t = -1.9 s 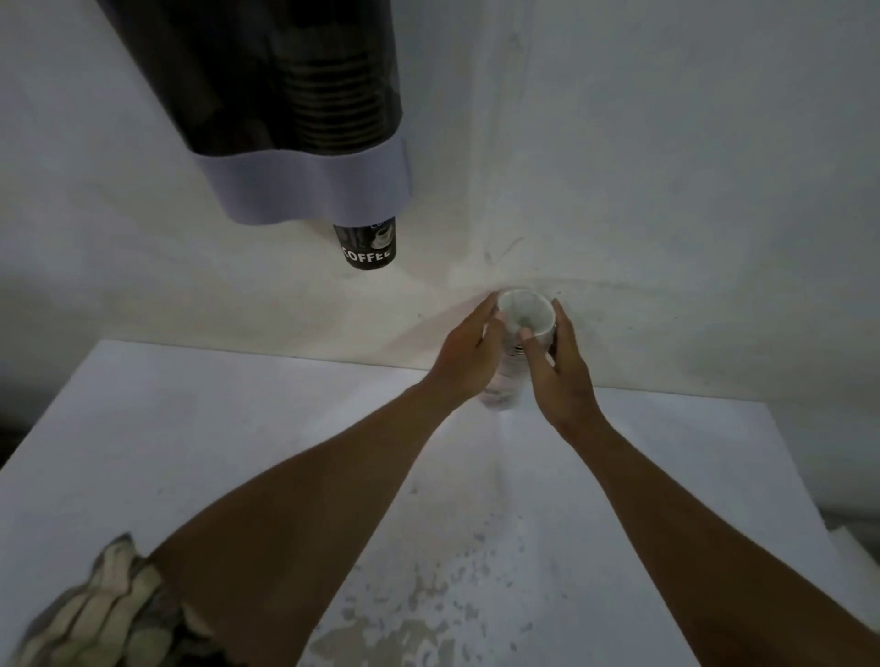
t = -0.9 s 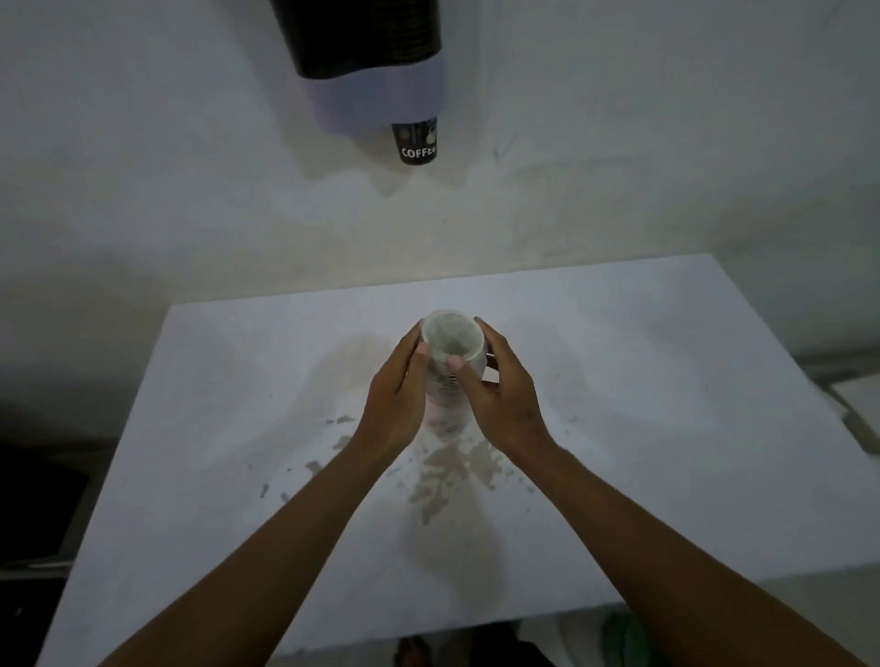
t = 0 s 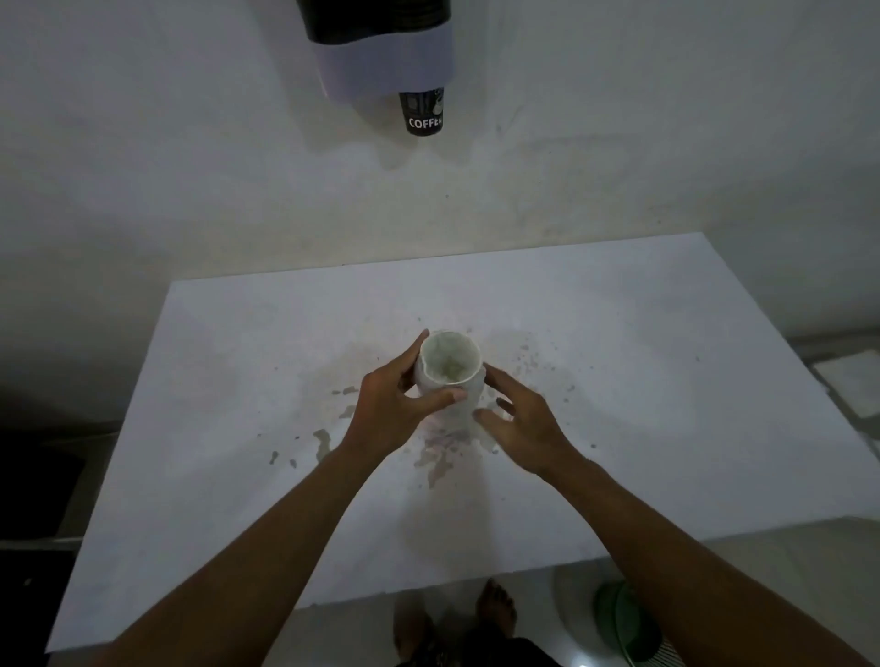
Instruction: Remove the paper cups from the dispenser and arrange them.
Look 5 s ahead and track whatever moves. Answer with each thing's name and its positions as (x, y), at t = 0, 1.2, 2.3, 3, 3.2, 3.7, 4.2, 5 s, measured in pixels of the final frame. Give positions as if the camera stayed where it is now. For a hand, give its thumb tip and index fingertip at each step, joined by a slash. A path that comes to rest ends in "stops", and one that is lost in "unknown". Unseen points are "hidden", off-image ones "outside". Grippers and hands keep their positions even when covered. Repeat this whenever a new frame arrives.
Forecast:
left hand: (462, 392)/(429, 334) (426, 338)/(421, 320) (411, 338)/(413, 339) (414, 331)/(421, 325) (428, 351)/(441, 333) (443, 328)/(419, 309) (414, 335)/(434, 339) (440, 396)/(415, 379)
right hand: (470, 408)/(474, 365) (478, 332)/(469, 339) (466, 350)/(468, 353) (492, 336)/(481, 355) (467, 340)/(466, 359) (470, 339)/(465, 340) (485, 344)/(464, 343) (462, 343)/(469, 348)

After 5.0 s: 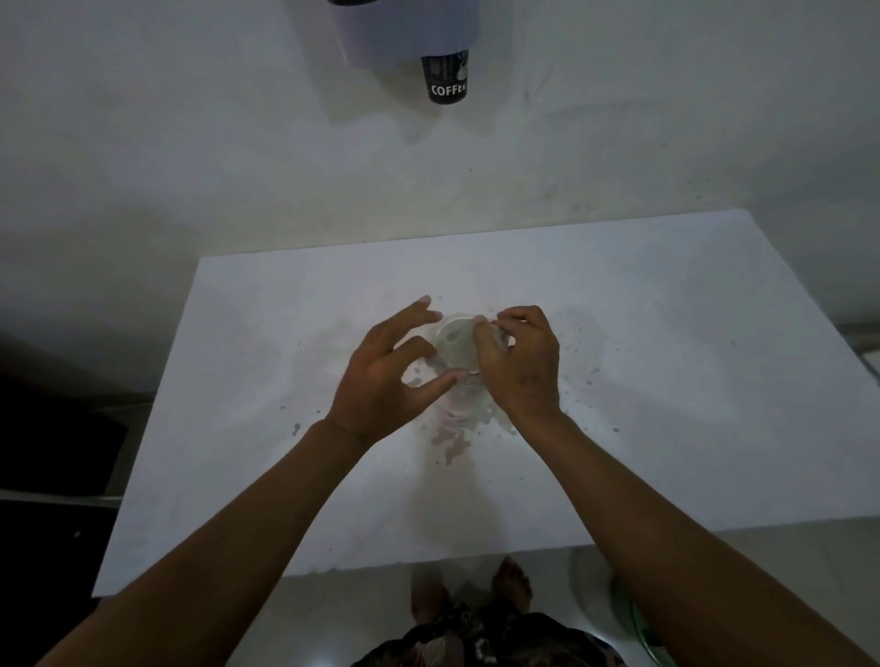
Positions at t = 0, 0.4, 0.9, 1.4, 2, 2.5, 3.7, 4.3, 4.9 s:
clear plastic cup wrapper: (462, 362) (462, 367) (461, 385) (456, 380) (462, 377) (462, 384) (450, 386) stops
left hand: (458, 372)/(433, 355) (441, 354)/(437, 348) (440, 386)/(439, 382) (417, 356)/(421, 381) (431, 327)/(443, 330) (425, 371)/(431, 370) (445, 374)/(440, 337) (450, 374)/(430, 359) (455, 381)/(428, 322)
right hand: (483, 320)/(489, 325) (496, 346)/(485, 334) (490, 370)/(491, 370) (493, 358)/(493, 346) (500, 331)/(488, 337) (508, 337)/(492, 352) (439, 369)/(452, 349) (441, 376)/(464, 339) (439, 381)/(464, 333)

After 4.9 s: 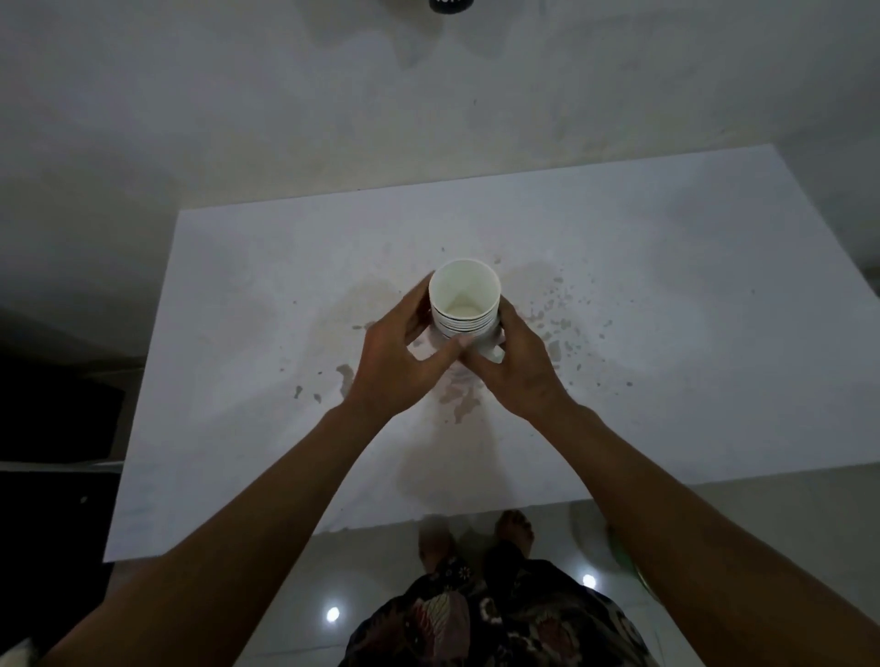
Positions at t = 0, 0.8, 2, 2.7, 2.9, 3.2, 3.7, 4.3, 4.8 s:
tall stack of paper cups: (463, 314) (464, 320) (468, 320) (470, 320) (463, 324) (467, 321) (455, 327) (453, 330) (456, 321)
clear plastic cup wrapper: (463, 345) (463, 358) (468, 361) (469, 364) (466, 368) (467, 367) (463, 375) (464, 379) (473, 379)
left hand: (466, 340)/(435, 276) (421, 331)/(428, 313) (484, 366)/(452, 324) (479, 368)/(450, 328) (478, 373)/(452, 331) (480, 364)/(449, 320) (476, 375)/(452, 335) (468, 381)/(445, 343) (480, 364)/(448, 326)
right hand: (450, 340)/(474, 287) (500, 337)/(494, 334) (503, 327)/(494, 321) (501, 330)/(494, 333) (496, 346)/(489, 343) (504, 340)/(493, 340) (492, 351)/(487, 347) (489, 345)/(481, 336) (486, 370)/(483, 350)

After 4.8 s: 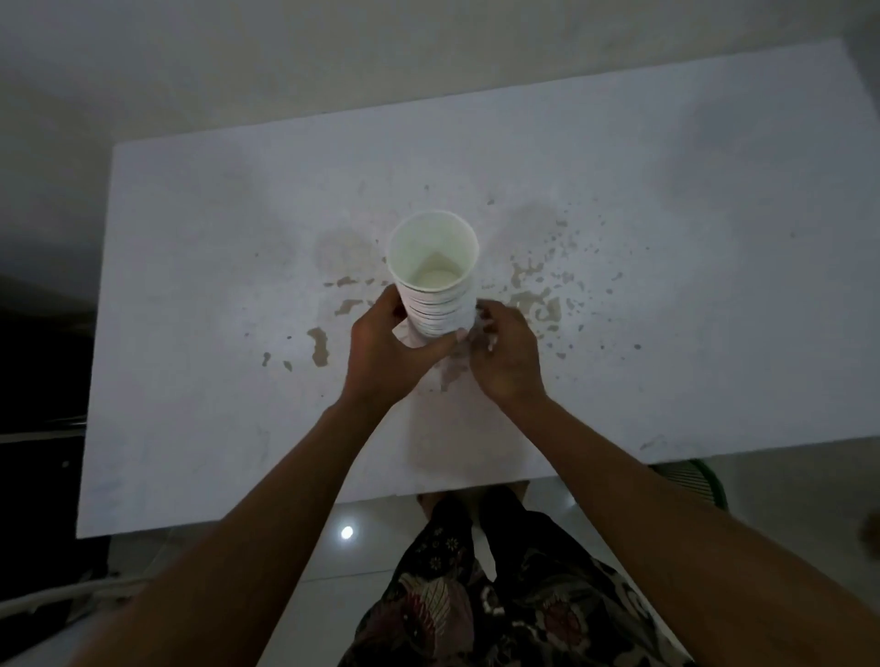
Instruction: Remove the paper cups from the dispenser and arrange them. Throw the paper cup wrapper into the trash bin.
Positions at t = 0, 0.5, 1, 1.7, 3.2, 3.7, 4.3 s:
tall stack of paper cups: (436, 281) (409, 257) (434, 277) (388, 247) (450, 246) stops
clear plastic cup wrapper: (461, 344) (460, 342) (471, 342) (458, 317) (511, 307) (599, 404) (681, 480)
left hand: (464, 333)/(428, 286) (454, 303)/(393, 250) (476, 333)/(422, 267) (448, 296)/(395, 257) (514, 325)/(533, 341) (671, 507)/(677, 493) outside/(878, 630)
right hand: (475, 334)/(472, 310) (434, 346)/(449, 314) (439, 349)/(458, 313) (467, 291)/(464, 298) (593, 349)/(583, 334) (721, 507)/(718, 492) outside

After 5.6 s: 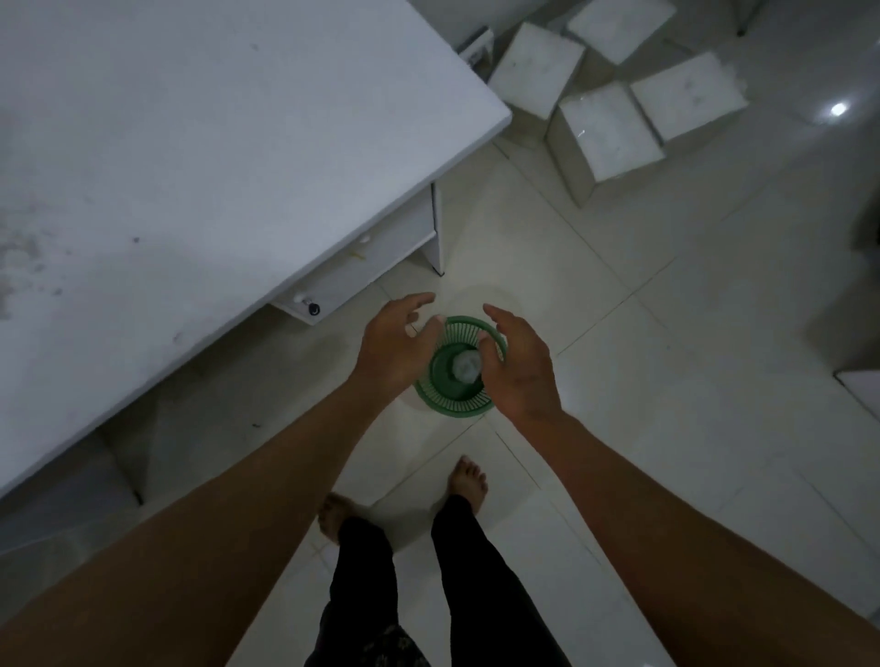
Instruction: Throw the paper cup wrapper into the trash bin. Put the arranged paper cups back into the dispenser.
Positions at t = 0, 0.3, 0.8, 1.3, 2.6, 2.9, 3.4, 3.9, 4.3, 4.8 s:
left hand: (439, 312)/(433, 292) (282, 262)/(271, 230) outside outside outside outside unknown
right hand: (487, 334)/(486, 305) (354, 274)/(356, 232) outside outside outside outside unknown

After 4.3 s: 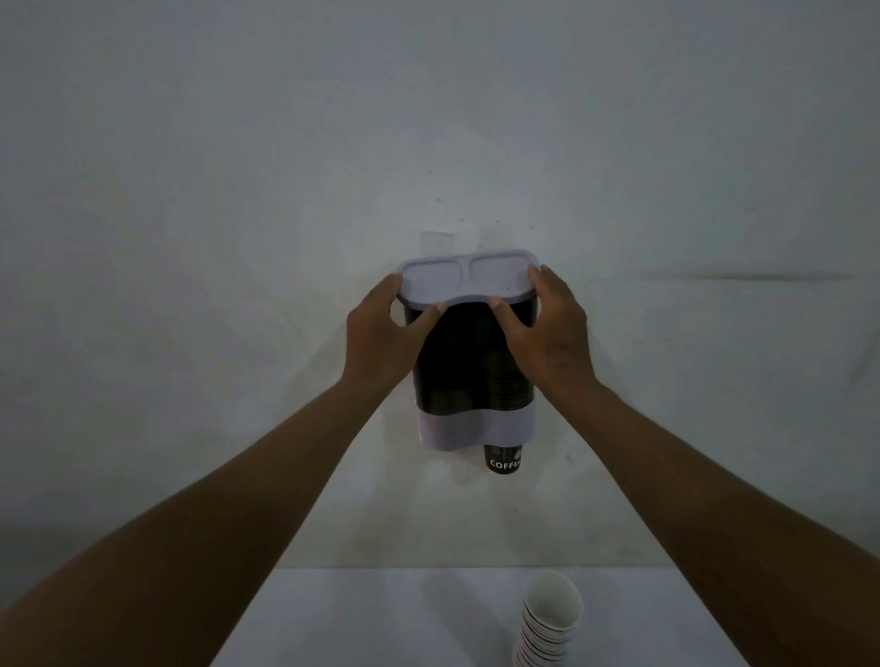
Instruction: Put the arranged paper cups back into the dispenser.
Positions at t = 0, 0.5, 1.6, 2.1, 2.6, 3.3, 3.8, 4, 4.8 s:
tall stack of paper cups: (547, 627) (547, 627) (547, 627) (547, 627) (548, 650) (568, 658) (573, 662) (573, 665) outside
lavender dispenser lid: (467, 278) (409, 464) outside outside stops
short stack of paper cups: hidden hidden hidden hidden (552, 604) (576, 602) (582, 605) (584, 606) (574, 578)
left hand: (441, 303)/(411, 292) (380, 514)/(332, 461) outside outside/(491, 647) (560, 654)/(530, 577) (589, 638)/(560, 574) (591, 643)/(566, 581) (594, 647)/(567, 581) (563, 639)/(537, 563)
right hand: (494, 296)/(532, 265) (431, 511)/(480, 458) outside outside (544, 625)/(558, 558) (565, 616)/(583, 555) (567, 626)/(587, 559) (575, 624)/(592, 560) (560, 595)/(590, 520)

